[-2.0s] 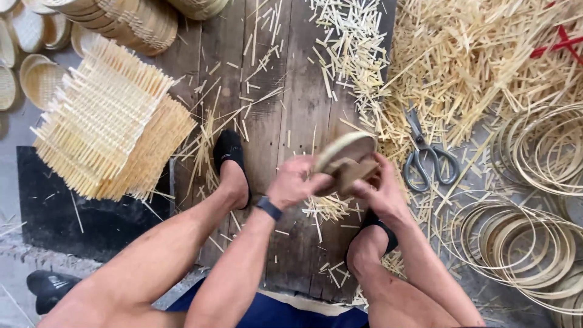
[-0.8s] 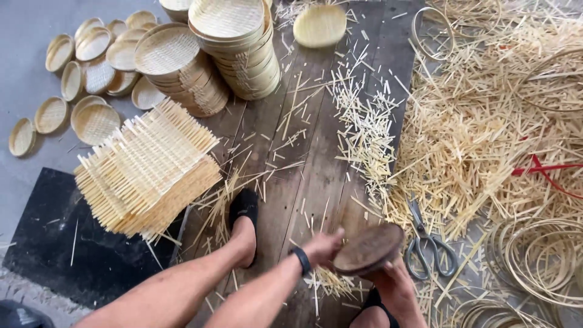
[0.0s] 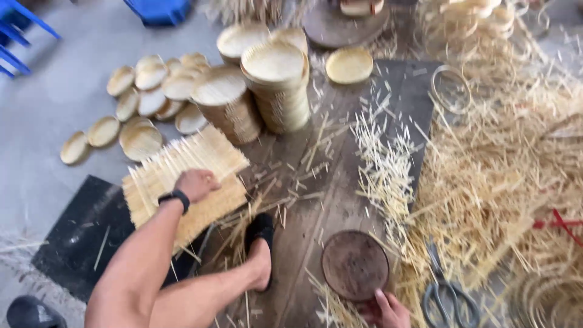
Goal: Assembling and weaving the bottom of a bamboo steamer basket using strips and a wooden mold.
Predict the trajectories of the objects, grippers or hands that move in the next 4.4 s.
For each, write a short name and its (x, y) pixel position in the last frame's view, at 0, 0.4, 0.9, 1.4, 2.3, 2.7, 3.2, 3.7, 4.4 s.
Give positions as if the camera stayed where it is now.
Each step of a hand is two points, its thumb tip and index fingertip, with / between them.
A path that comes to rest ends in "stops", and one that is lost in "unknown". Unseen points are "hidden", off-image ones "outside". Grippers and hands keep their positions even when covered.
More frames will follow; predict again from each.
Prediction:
woven bamboo basket base: (187, 169) (285, 184) (354, 262) (356, 255) (353, 254) (359, 251) stops
thin bamboo hoop: hidden hidden hidden hidden hidden (577, 318) (557, 321) (521, 288) (392, 319)
left hand: (219, 186)/(211, 177) (288, 215)/(294, 209) (321, 251)/(311, 237) (322, 247)/(315, 238) (338, 286)/(337, 288) (346, 294)/(347, 300) (366, 310)/(365, 314) (408, 267)/(403, 246) (376, 228)/(383, 269)
right hand: (378, 292)/(373, 293) (402, 281)/(383, 279) (381, 276)/(383, 272) (384, 268)/(388, 269) (428, 273)/(434, 274) outside outside outside (382, 269)/(379, 258)

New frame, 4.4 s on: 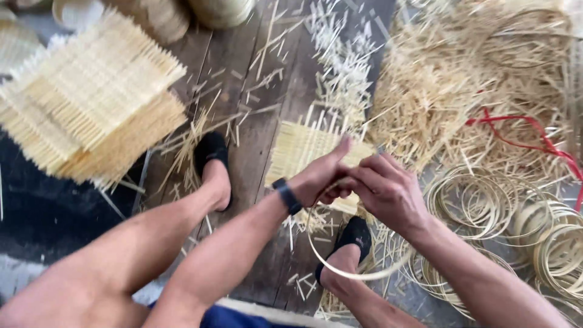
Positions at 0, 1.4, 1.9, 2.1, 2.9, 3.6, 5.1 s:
thin bamboo hoop: (360, 228) (325, 158) (316, 164) (316, 165) (316, 167) (316, 170) (318, 175)
left hand: (343, 137)/(351, 181) (287, 136)/(293, 136) (283, 154)/(283, 151) (283, 153)/(283, 151) (284, 157)/(282, 155) (315, 134)/(324, 134) (318, 134)/(314, 136)
right hand: (352, 182)/(349, 171) (358, 165)/(362, 162) (346, 168)/(352, 166) (347, 169)/(351, 166) (347, 173)/(352, 171) (307, 200)/(303, 210) (336, 137)/(336, 141)

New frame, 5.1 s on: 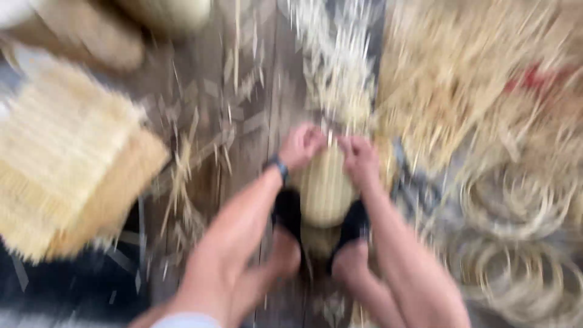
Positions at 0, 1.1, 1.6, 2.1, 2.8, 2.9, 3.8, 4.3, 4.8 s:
round dark wooden mold: hidden hidden (326, 170) (334, 178) (347, 168) (341, 181) (343, 180) stops
woven bamboo basket base: (328, 178) (338, 179) (329, 176) (337, 183) (351, 172) (345, 184) (348, 181) stops
thin bamboo hoop: (328, 182) (338, 175) (326, 171) (334, 178) (347, 168) (341, 181) (343, 180) stops
large metal scissors: (413, 184) (413, 184) (410, 171) (424, 232) (425, 197) (412, 200) (400, 185) (398, 181) (396, 180)
left hand: (325, 134)/(322, 136) (346, 162)/(338, 138) (310, 212)/(317, 200) (343, 194)/(335, 155) (357, 191)/(364, 153) (350, 196)/(359, 158) (348, 202)/(352, 157) (362, 196)/(345, 154) (362, 196)/(340, 154)
right hand: (346, 138)/(347, 141) (512, 223)/(523, 235) (406, 194)/(425, 181) (421, 244)/(427, 236) (409, 196)/(424, 200) (400, 213)/(420, 204) (408, 192)/(416, 192) (405, 188)/(415, 188) (401, 189)/(413, 184)

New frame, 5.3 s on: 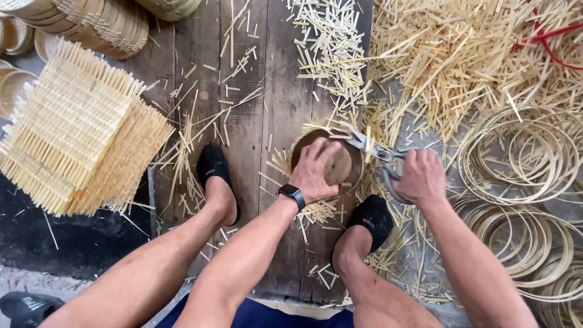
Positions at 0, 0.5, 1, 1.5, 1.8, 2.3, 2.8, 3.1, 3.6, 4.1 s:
round dark wooden mold: (328, 163) (329, 162) (325, 169) (323, 167) (323, 164) (324, 165) (330, 171) (332, 168) (326, 175) (328, 167)
woven bamboo basket base: (328, 163) (328, 161) (322, 169) (319, 169) (320, 165) (324, 165) (335, 168) (336, 166) (327, 179) (328, 173)
thin bamboo hoop: (328, 163) (328, 161) (322, 169) (319, 169) (320, 165) (324, 165) (335, 168) (336, 166) (327, 179) (328, 173)
large metal scissors: (384, 157) (380, 154) (372, 157) (374, 156) (378, 155) (410, 150) stops
left hand: (336, 188)/(338, 143) (345, 183)/(330, 139) (335, 192)/(339, 152) (334, 189)/(328, 147) (336, 184)/(327, 143) (335, 189)/(333, 145) (346, 139)/(341, 136) (348, 135)/(342, 138) (299, 163)/(299, 161) (306, 186)/(310, 178)
right hand: (387, 170)/(413, 159) (384, 169)/(406, 150) (372, 168)/(397, 155) (379, 167)/(399, 158) (378, 168)/(402, 156) (414, 168)/(427, 168) (359, 169)/(362, 166) (362, 167)/(365, 165) (356, 187)/(358, 186) (353, 188)/(349, 190)

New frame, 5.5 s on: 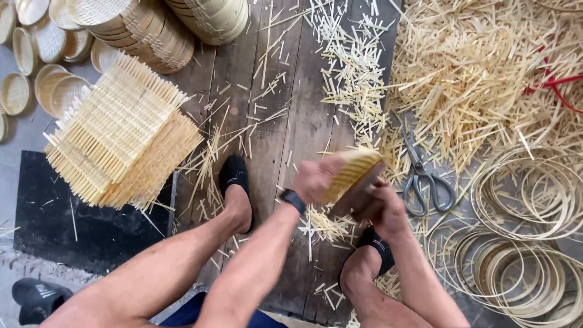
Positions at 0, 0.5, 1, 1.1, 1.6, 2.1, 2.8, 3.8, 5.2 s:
round dark wooden mold: (359, 192) (409, 206) (393, 216) (381, 209) (341, 180) (339, 173) (339, 173) hidden hidden
woven bamboo basket base: (349, 175) (321, 174) outside outside outside outside hidden hidden hidden
thin bamboo hoop: (349, 175) (321, 174) outside outside outside outside hidden hidden hidden
square woven bamboo mat: (118, 118) (118, 118) (118, 118) (118, 118) (118, 118) (117, 116) (79, 71) (338, 170) (339, 169)
left hand: (340, 164)/(348, 155) (292, 172)/(293, 177) (326, 138)/(338, 143) (361, 183)/(361, 187) (230, 127)/(210, 104) (131, 119)/(125, 120) (61, 100)/(64, 101) (305, 173)/(302, 167) (372, 239)/(366, 244)
right hand: (375, 190)/(372, 183) (440, 214)/(424, 199) (423, 221)/(410, 206) (411, 214)/(400, 200) (366, 198)/(359, 193) (373, 197)/(365, 197) (382, 199)/(375, 199) (369, 186)/(375, 179) (532, 207)/(526, 210)

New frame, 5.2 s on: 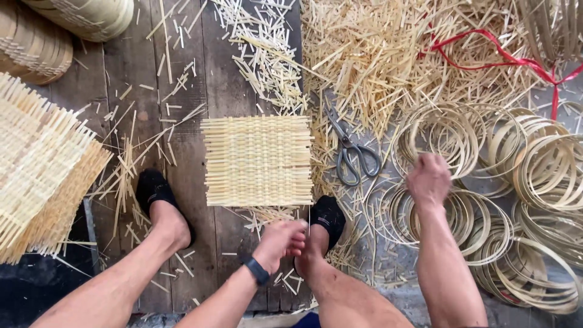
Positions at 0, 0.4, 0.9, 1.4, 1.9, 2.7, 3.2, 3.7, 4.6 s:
thin bamboo hoop: (437, 141) (343, 179) (302, 235) (308, 241) (288, 158) (276, 163) (278, 169) (276, 161) (293, 161)
left hand: (304, 223)/(300, 229) (318, 149)/(322, 131) (268, 137)/(282, 182) (254, 144)/(259, 192) (225, 141)/(253, 145) (223, 136)/(232, 150) (231, 139)/(233, 156) (242, 157)/(239, 151) (259, 156)/(254, 149)
right hand: (419, 164)/(416, 168) (406, 183)/(394, 177) (280, 199)/(273, 182) (273, 187)/(266, 183) (346, 143)/(326, 155) (335, 143)/(322, 164) (326, 141)/(332, 167) (308, 158)/(313, 155) (330, 157)/(330, 156)

